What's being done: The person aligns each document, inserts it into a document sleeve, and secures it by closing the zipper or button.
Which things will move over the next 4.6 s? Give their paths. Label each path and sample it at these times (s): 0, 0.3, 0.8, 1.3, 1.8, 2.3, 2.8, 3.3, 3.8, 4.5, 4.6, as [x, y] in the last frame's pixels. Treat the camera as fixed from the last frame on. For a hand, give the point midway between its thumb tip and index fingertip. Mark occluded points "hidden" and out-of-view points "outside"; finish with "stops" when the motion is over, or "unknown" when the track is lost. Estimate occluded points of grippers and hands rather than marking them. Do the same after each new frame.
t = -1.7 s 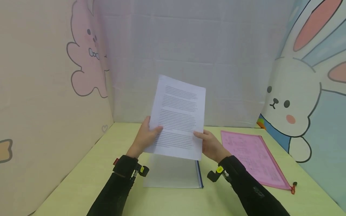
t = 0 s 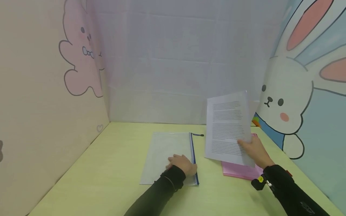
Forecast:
white printed paper document: [229, 128] [226, 129] [216, 142] [213, 154] [213, 155] [211, 154] [206, 156] [200, 155] [200, 157] [196, 156] [194, 156]
right hand: [236, 137] [234, 138] [224, 148] [221, 158] [221, 159] [221, 159] [215, 159] [209, 160] [214, 161] [213, 165] [211, 165]

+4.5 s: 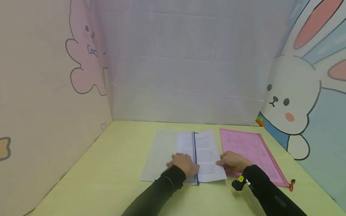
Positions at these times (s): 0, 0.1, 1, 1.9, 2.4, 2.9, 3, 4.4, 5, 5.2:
white printed paper document: [198, 155] [197, 155] [192, 155] [189, 155] [184, 155] [185, 155] [184, 155] [177, 154] stops
right hand: [215, 164] [214, 165] [212, 165] [210, 164] [204, 165] [205, 165] [205, 165] [199, 166] [198, 164] [196, 164]

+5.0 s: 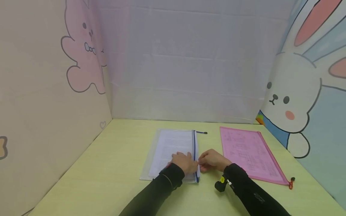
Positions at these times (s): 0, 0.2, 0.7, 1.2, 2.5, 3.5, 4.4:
left hand: [192, 158] [193, 157] [195, 158] [194, 160] [176, 169] stops
right hand: [198, 163] [196, 162] [196, 163] [195, 164] [213, 152] unknown

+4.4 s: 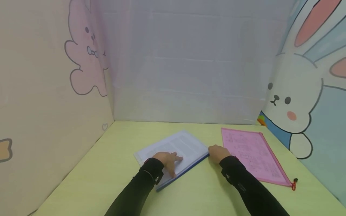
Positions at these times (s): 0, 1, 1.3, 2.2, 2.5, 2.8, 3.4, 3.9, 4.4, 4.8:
right hand: [212, 155] [208, 159] [206, 160] [202, 163] [202, 163] [200, 164] [198, 165] [198, 165] [194, 168] [194, 168]

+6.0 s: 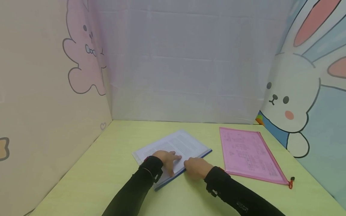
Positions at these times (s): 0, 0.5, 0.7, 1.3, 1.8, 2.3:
right hand: [187, 170] [187, 171] [187, 171] [185, 172] [182, 176] [184, 174]

